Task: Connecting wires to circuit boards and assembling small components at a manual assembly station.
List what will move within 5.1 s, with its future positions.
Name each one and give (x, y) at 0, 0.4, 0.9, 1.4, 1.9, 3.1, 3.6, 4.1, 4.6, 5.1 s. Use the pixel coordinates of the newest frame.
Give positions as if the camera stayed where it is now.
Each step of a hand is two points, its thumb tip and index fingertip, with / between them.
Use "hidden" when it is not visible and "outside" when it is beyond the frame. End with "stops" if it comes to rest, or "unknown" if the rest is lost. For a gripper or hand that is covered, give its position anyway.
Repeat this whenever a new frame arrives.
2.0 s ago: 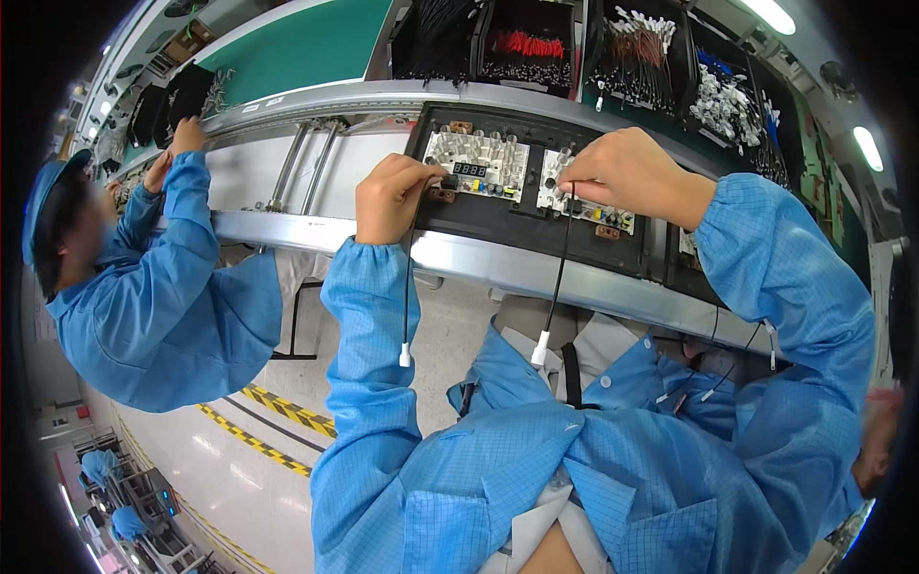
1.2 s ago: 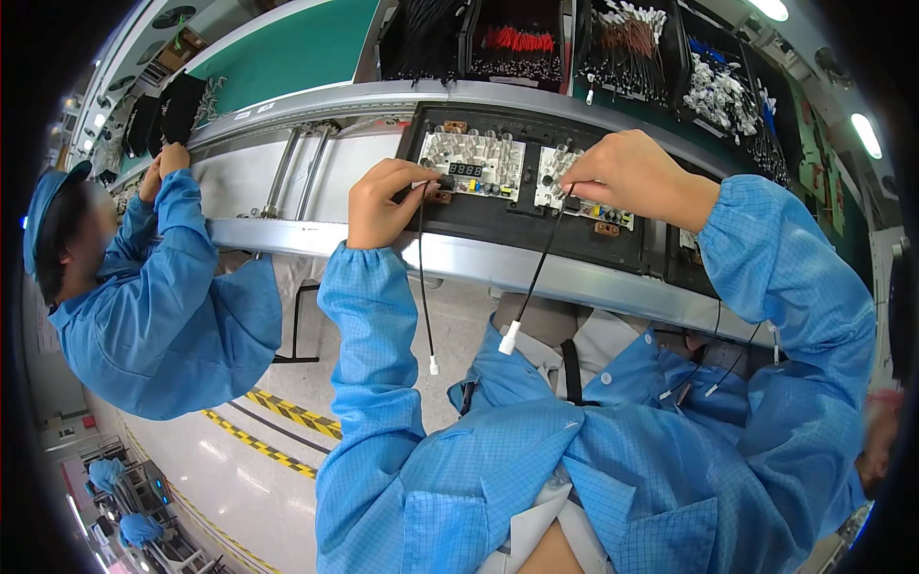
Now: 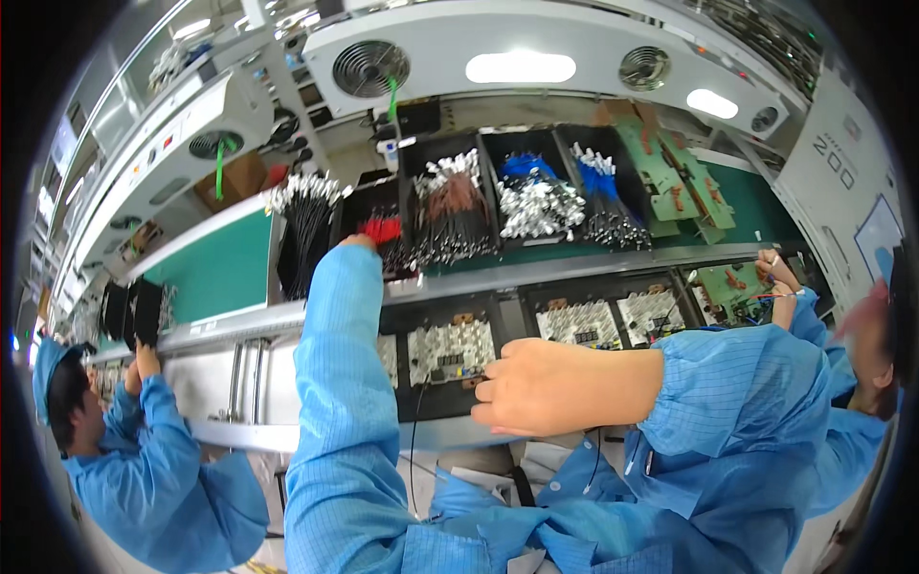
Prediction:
red wire with ring terminal: hidden hidden (326, 212) (238, 350) (223, 353) (295, 395) (286, 388) (292, 395) (289, 405) (282, 409)
red wire with ring terminal: hidden hidden (333, 210) (261, 334) (302, 301) (384, 296) (414, 337) (419, 347) (402, 402) (399, 388)
left hand: (370, 248)/(367, 251) (345, 259)/(340, 260) (332, 220)/(334, 236) (267, 337)/(272, 309) (291, 352)/(295, 348) (329, 393)/(327, 387) (327, 394)/(326, 388) (330, 395)/(327, 388) (324, 399)/(321, 389) (294, 414)/(238, 389)
right hand: (498, 426)/(508, 409) (488, 421)/(492, 399) (490, 317)/(482, 312) (316, 315)/(336, 309) (361, 319)/(373, 322) (413, 340)/(415, 339) (432, 369)/(430, 366) (436, 374)/(435, 369) (441, 388)/(441, 379) (418, 235)/(426, 228)

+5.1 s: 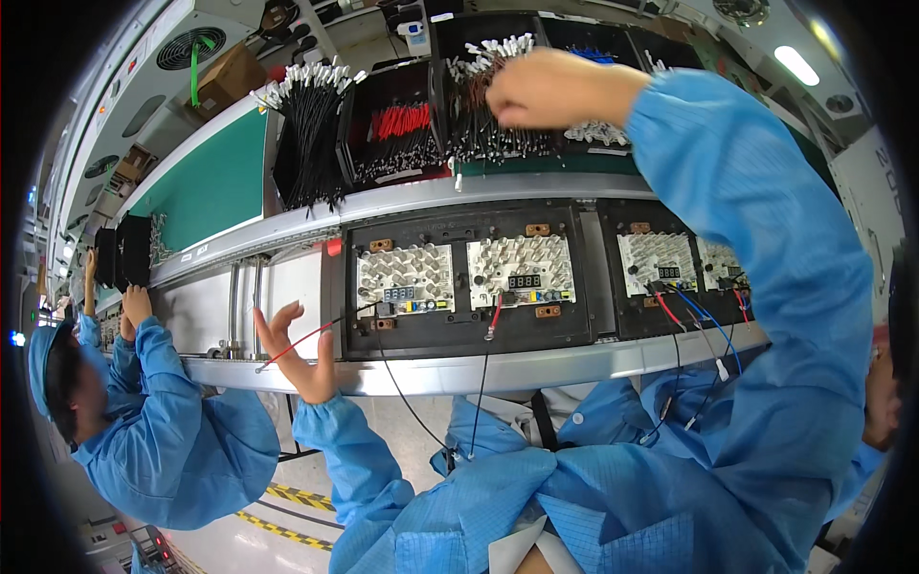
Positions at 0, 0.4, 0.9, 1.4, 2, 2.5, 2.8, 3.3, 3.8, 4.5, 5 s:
brown wire with white connector: hidden hidden hidden hidden (225, 273) (338, 327) (350, 314) (344, 319) (359, 350) (372, 365) (403, 376)
brown wire with white connector: hidden hidden hidden hidden (207, 327) (321, 324) (458, 244) (487, 222) (539, 287) (533, 288) (525, 363)
left hand: (328, 331)/(257, 306) (347, 364)/(299, 354) (343, 377)/(314, 365) (339, 375)/(307, 364) (392, 272)/(373, 213) (379, 310)/(378, 303) (386, 305)/(385, 300) (391, 301)/(388, 300) (394, 308)/(389, 307) (392, 326)/(392, 311) (361, 355)/(366, 329)
right hand: (505, 117)/(513, 110) (528, 95)/(527, 91) (522, 86)/(522, 73) (505, 76)/(511, 67) (351, 216)/(367, 185) (427, 225)/(430, 209) (506, 203)/(516, 191) (531, 205)/(543, 197) (541, 281)/(535, 274) (537, 279)/(526, 276) (539, 307)/(526, 296)

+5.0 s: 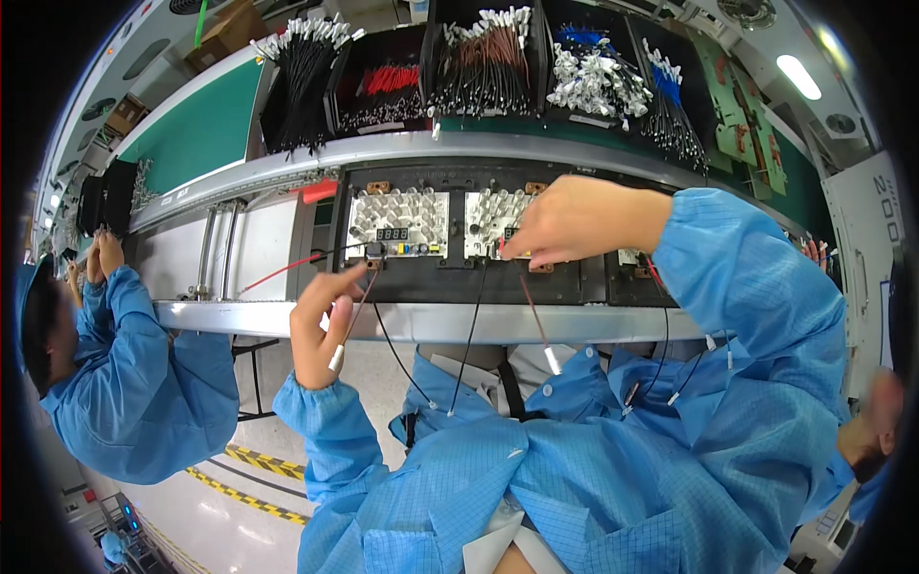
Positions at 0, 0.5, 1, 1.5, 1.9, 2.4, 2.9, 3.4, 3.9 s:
blue double wire with ring terminal: hidden hidden hidden (640, 14) outside (385, 142) (384, 150) (157, 269) (256, 158)
blue double wire with ring terminal: hidden hidden hidden (648, 7) outside (346, 120) (406, 108) (675, 194) (744, 355)
left hand: (347, 291)/(354, 267) (425, 359)/(414, 296) (406, 384)/(382, 324) (312, 348)/(318, 305) (263, 205)/(282, 163) (469, 139)/(489, 107) (412, 173)/(436, 150) (199, 228)/(197, 211) (294, 163)/(298, 159)
right hand: (535, 259)/(522, 248) (608, 27)/(618, 30) (591, 34)/(599, 31) outside unknown

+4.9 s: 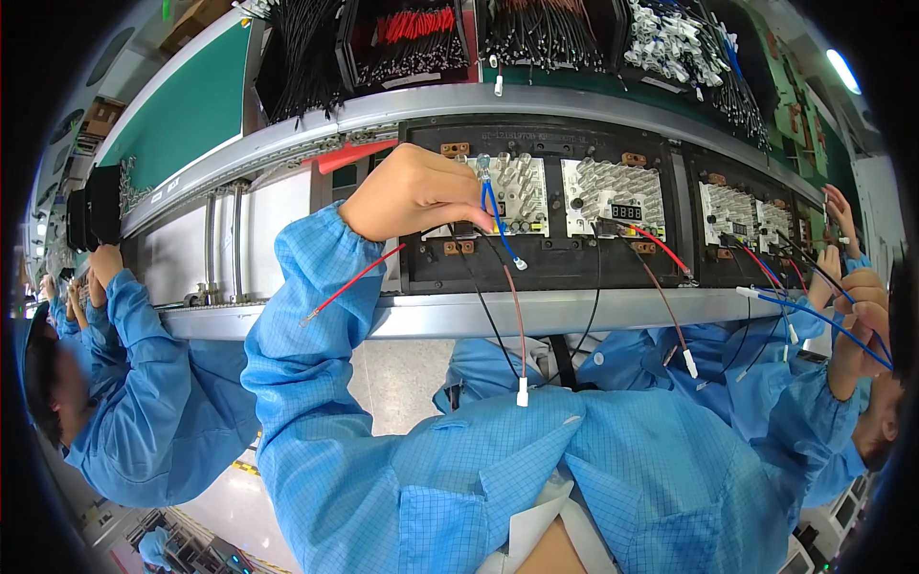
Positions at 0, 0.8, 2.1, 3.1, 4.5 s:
blue double wire with ring terminal: (491, 208) (473, 219) (471, 257) stops
blue double wire with ring terminal: (840, 319) (758, 261) (702, 211) (694, 212) (654, 204)
left hand: (479, 226)/(485, 209) (470, 237)/(477, 221) (456, 238)/(465, 208) (447, 238)/(455, 204) (429, 233)/(438, 200)
right hand: (861, 321)/(858, 299) (753, 254)/(744, 244) (694, 210)/(682, 210) (690, 206)/(679, 208) (690, 196)/(660, 181)

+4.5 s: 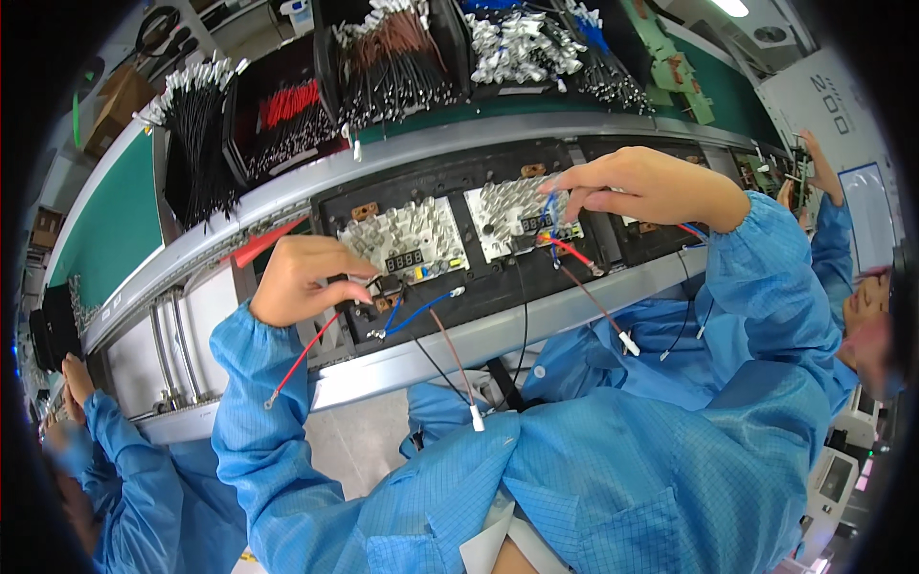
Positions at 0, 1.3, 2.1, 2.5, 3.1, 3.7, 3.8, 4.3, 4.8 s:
blue double wire with ring terminal: (553, 218) (519, 209) stops
blue wire with white connector: hidden (592, 6) hidden (72, 273) (243, 202) (355, 239) (357, 244) (385, 309) (384, 313)
blue wire with white connector: hidden (602, 2) hidden hidden hidden (746, 292) (745, 284) (740, 273) (733, 270)
left hand: (365, 306)/(365, 273) (268, 216)/(272, 215) (229, 173)/(239, 151) (187, 124)/(202, 104) (286, 202)/(293, 194) (375, 240)/(380, 232) (377, 246)/(383, 236) (383, 263)/(395, 255) (382, 267)/(393, 259)
right hand: (590, 197)/(559, 193) outside/(621, 4) (366, 7)/(418, 19) (223, 126)/(278, 81) (810, 237)/(791, 222) (721, 260)/(711, 244) (718, 254)/(709, 237) (717, 251)/(707, 235) (710, 246)/(700, 236)

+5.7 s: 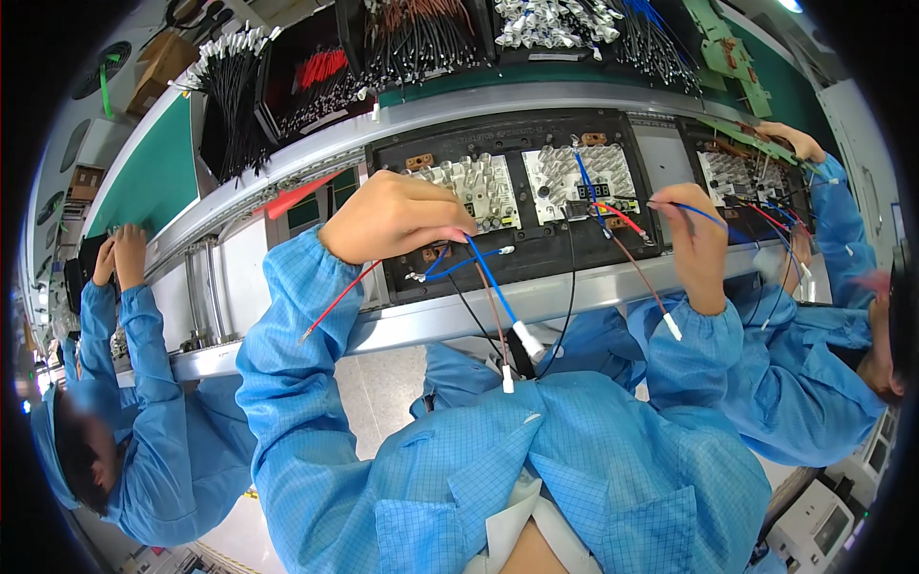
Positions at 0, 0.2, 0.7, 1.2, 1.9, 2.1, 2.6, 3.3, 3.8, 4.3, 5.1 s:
blue wire with white connector: (492, 284) (498, 308) stops
blue wire with white connector: (707, 217) (698, 227) (673, 218) (652, 201) (595, 234) stops
left hand: (459, 243)/(465, 226) (446, 230)/(456, 213) (376, 179)/(387, 169) (373, 170)/(379, 164) (384, 207)/(376, 229) (388, 207)/(383, 227) (394, 206)/(391, 225) (393, 201)/(389, 224) (380, 210)/(391, 197) (395, 231)/(423, 209) (390, 235)/(419, 197)
right hand: (672, 199)/(666, 197) (651, 203)/(645, 199) (634, 204)/(632, 200) (628, 198)/(626, 192) (652, 234)/(646, 225) (651, 243)/(647, 241) (642, 280)/(638, 288) (632, 303)/(631, 312) (667, 270)/(660, 273) (643, 186)/(637, 144) (663, 180)/(656, 131)

